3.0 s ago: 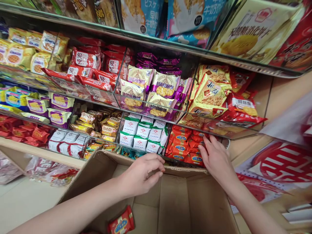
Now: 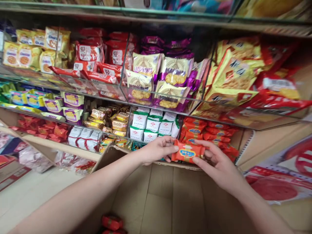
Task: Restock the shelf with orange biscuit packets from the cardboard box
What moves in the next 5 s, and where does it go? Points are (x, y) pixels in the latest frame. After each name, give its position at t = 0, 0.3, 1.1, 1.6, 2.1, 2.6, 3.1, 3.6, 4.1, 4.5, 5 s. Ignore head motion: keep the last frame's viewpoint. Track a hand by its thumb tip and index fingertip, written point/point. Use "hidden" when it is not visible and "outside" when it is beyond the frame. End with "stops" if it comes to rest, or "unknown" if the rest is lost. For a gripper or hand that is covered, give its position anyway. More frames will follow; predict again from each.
orange biscuit packet: (187, 152) (184, 157) (185, 154) (182, 149) (182, 151) (181, 150) (179, 148) (175, 146) (200, 131) (200, 124) (193, 122)
left hand: (182, 150)/(179, 147) (183, 160)/(181, 149) (182, 154)/(180, 145) (180, 150)/(177, 144) (179, 153)/(177, 145) (179, 151)/(177, 144) (177, 149)/(174, 143) (174, 141)/(173, 136) (198, 133)/(195, 130) (194, 126)/(192, 128) (191, 123)/(191, 124)
right hand: (194, 158)/(193, 144) (196, 159)/(199, 143) (195, 162)/(194, 153) (197, 144)/(196, 131) (185, 128)/(189, 119) (186, 126)/(190, 118) (190, 157)/(189, 143) (183, 166)/(180, 154) (209, 146)/(207, 146) (206, 148)/(202, 137) (195, 141)/(195, 128)

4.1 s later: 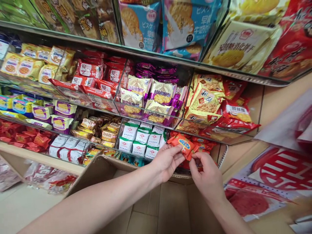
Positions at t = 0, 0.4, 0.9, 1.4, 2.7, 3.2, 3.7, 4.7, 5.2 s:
orange biscuit packet: (183, 144) (183, 138) (178, 136) stops
orange biscuit packet: hidden hidden hidden hidden hidden hidden hidden (174, 165) (211, 147)
left hand: (183, 146)/(181, 143) (180, 139)/(178, 141) (178, 137)/(177, 138) (178, 143)/(181, 137) unknown
right hand: (193, 159)/(190, 158) (190, 160)/(186, 149) (181, 153)/(181, 141) (185, 156)/(180, 140) (169, 182)/(162, 180) (168, 182)/(161, 179) (171, 183)/(164, 183) (178, 178)/(178, 164) (211, 154)/(215, 149)

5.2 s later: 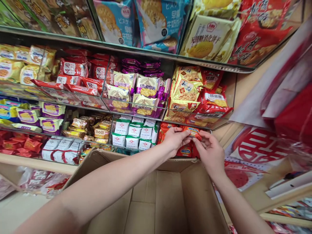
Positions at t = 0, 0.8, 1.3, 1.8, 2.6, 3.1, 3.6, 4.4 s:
orange biscuit packet: (194, 133) (191, 131) (192, 132) (192, 133) (190, 130) (189, 131) (203, 137) (192, 131)
left hand: (189, 131)/(182, 130) (182, 145)/(189, 133) (181, 138)/(187, 128) (182, 141)/(184, 135) (187, 133)/(178, 136) (187, 138)/(182, 135) (193, 141)/(189, 127) (192, 145)/(185, 136)
right hand: (195, 140)/(198, 135) (190, 135)/(196, 129) (197, 138)/(197, 134) (201, 139)/(200, 135) (196, 135)/(195, 133) (196, 137)/(196, 136) (209, 147)/(211, 145) (197, 134)/(198, 134)

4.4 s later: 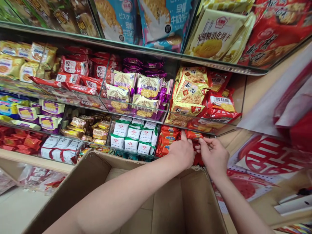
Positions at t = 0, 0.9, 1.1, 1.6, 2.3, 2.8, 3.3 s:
orange biscuit packet: (195, 136) (188, 134) (187, 135) (189, 134) (193, 135) stops
left hand: (195, 151)/(187, 141) (179, 158)/(181, 150) (170, 165)/(174, 159) (179, 153)/(190, 139) (186, 148)/(195, 136) (185, 147)/(194, 135) (184, 147)/(193, 135)
right hand: (201, 139)/(201, 140) (189, 146)/(186, 136) (194, 142)/(196, 133) (198, 136)/(195, 136) (200, 135)/(196, 134) (197, 133)/(192, 132) (200, 140)/(195, 133)

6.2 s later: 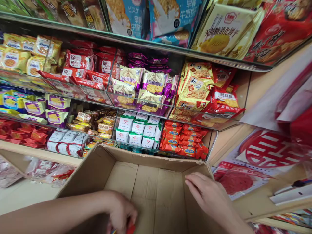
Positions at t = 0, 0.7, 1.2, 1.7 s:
orange biscuit packet: (129, 229) (172, 181) (184, 168) (211, 140)
left hand: outside/(126, 232) (168, 167)/(175, 169) (186, 171)/(181, 158) (200, 152)/(207, 145)
right hand: (191, 181)/(186, 181) (185, 188)/(177, 177) (185, 188)/(192, 174) (214, 148)/(221, 147)

